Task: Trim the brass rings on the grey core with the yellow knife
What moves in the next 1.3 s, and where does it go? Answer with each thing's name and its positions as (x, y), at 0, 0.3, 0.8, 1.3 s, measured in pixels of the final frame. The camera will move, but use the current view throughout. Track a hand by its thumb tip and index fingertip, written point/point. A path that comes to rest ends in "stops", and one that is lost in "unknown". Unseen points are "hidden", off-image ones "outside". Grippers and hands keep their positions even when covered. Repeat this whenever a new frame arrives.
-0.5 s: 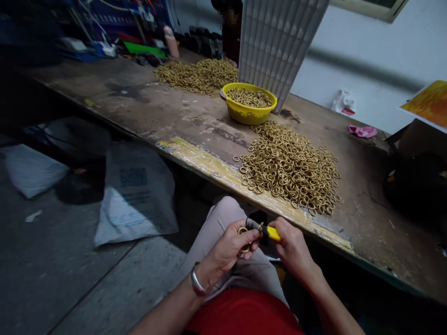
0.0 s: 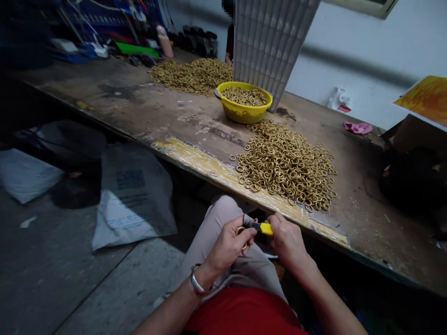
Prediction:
yellow utility knife: (265, 228) (277, 196) (280, 198) (269, 227)
left hand: (259, 232)/(254, 235) (257, 232)/(255, 239) (252, 217)/(251, 222) (254, 231)/(252, 234)
right hand: (274, 225)/(270, 225) (285, 201)/(279, 197) (269, 200)/(270, 204) (257, 220)/(261, 226)

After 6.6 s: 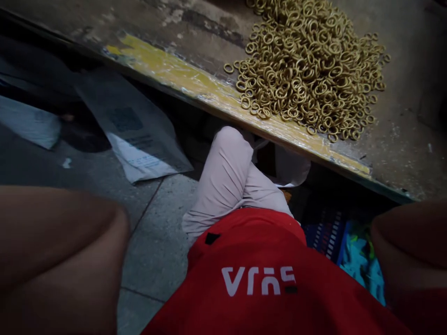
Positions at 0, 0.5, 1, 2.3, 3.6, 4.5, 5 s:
yellow utility knife: hidden hidden (325, 126) (309, 146) (275, 170) (292, 130) (263, 114)
brass ring: hidden hidden hidden (287, 141) (259, 162) (267, 172) (254, 159)

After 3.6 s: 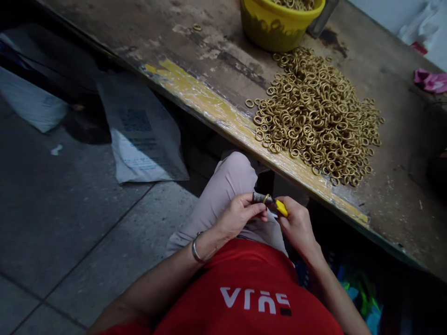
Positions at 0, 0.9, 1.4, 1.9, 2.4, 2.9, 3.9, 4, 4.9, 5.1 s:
yellow utility knife: (280, 207) (301, 171) (275, 151) (305, 179) (307, 201) (277, 199) (297, 165) (295, 172) (293, 164) (273, 151)
handful of brass rings: hidden hidden hidden hidden hidden hidden (246, 185) (249, 189) (257, 209) (251, 198)
brass ring: (267, 198) (276, 213) (263, 195) hidden hidden hidden hidden hidden hidden hidden
brass ring: hidden hidden hidden (281, 184) (277, 200) (272, 189) hidden hidden hidden hidden
brass ring: hidden hidden hidden hidden hidden hidden (271, 162) (270, 169) (279, 202) hidden
left hand: (269, 205)/(268, 206) (279, 222)/(272, 228) (266, 194)/(268, 194) (269, 182)/(261, 188) (281, 209)/(276, 208) (273, 197)/(270, 199) (262, 168)/(263, 173) (267, 173)/(268, 176) (276, 207)/(267, 210) (265, 182)/(257, 190)
right hand: (283, 212)/(273, 205) (304, 176)/(296, 170) (284, 157)/(280, 155) (286, 180)/(284, 184) (286, 198)/(280, 199) (284, 196)/(278, 195) (279, 158)/(277, 164) (278, 167)/(277, 169) (298, 173)/(290, 169) (280, 156)/(275, 154)

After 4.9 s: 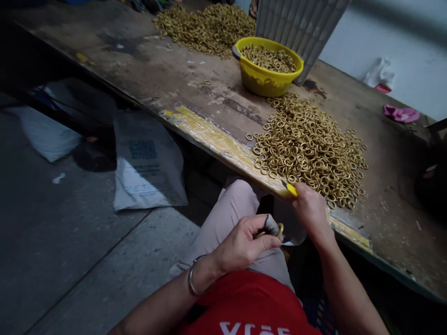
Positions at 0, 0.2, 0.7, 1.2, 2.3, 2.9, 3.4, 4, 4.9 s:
yellow utility knife: (291, 189) (271, 177) (285, 186) (289, 214) (291, 188) (280, 214) (272, 179) (278, 189) (284, 225)
handful of brass rings: (261, 235) (254, 225) (243, 204) (253, 215) (250, 213) hidden hidden (239, 203) (251, 217)
brass ring: hidden hidden (265, 190) (272, 207) hidden hidden hidden hidden hidden
brass ring: hidden hidden hidden hidden (268, 195) (273, 205) (266, 212) hidden hidden
brass ring: hidden hidden hidden hidden hidden hidden hidden (259, 193) (269, 211)
left hand: (278, 233)/(270, 236) (266, 208)/(259, 216) (260, 200)/(258, 200) (275, 214)/(269, 218) (263, 199)/(262, 204) (275, 212)/(268, 214) (269, 218)/(263, 225) (253, 200)/(253, 197) (270, 218)/(264, 223)
right hand: (296, 197)/(289, 193) (278, 182)/(273, 180) (269, 184)/(273, 191) (282, 213)/(283, 221) (274, 192)/(275, 198) (282, 214)/(275, 211) (280, 183)/(276, 180) (263, 187)/(269, 195) (285, 225)/(280, 225)

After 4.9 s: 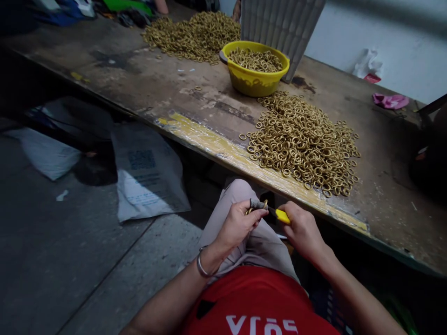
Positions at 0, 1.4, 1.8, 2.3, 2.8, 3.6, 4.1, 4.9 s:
yellow utility knife: (281, 216) (302, 194) (296, 209) (290, 217) (291, 200) (305, 191) (291, 210) (295, 164)
handful of brass rings: (249, 211) (261, 203) (263, 215) (266, 224) (264, 216) hidden hidden hidden
brass ring: hidden (285, 194) (283, 206) (278, 205) (281, 211) hidden hidden hidden
left hand: (267, 210)/(262, 216) (275, 200)/(274, 200) (277, 211)/(280, 210) (281, 210)/(277, 213) (280, 220)/(277, 225) (279, 194)/(278, 196) (286, 205)/(282, 210) (277, 198)/(272, 201)
right hand: (282, 217)/(278, 217) (290, 189)/(293, 194) (285, 203)/(287, 207) (289, 218)/(284, 218) (302, 202)/(298, 202) (289, 187)/(287, 194) (293, 211)/(284, 208) (300, 168)/(297, 164)

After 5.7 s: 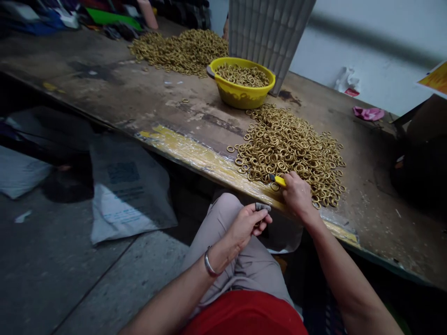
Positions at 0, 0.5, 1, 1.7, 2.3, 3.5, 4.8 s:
yellow utility knife: (279, 181) (289, 202) (288, 214) (276, 204) (285, 197) (279, 229) (288, 216)
handful of brass rings: (256, 224) (253, 219) hidden hidden (245, 223) hidden hidden
brass ring: hidden (269, 204) (267, 211) (267, 219) (257, 212) hidden hidden
left hand: (271, 210)/(265, 215) (265, 202)/(263, 207) (268, 218)/(263, 219) (269, 228)/(265, 232) (257, 208)/(255, 214) (275, 230)/(268, 232) (267, 218)/(264, 220)
right hand: (286, 185)/(282, 184) (273, 202)/(272, 207) (275, 214)/(270, 216) (288, 211)/(283, 209) (273, 200)/(277, 208) (286, 225)/(280, 224) (271, 214)/(272, 226)

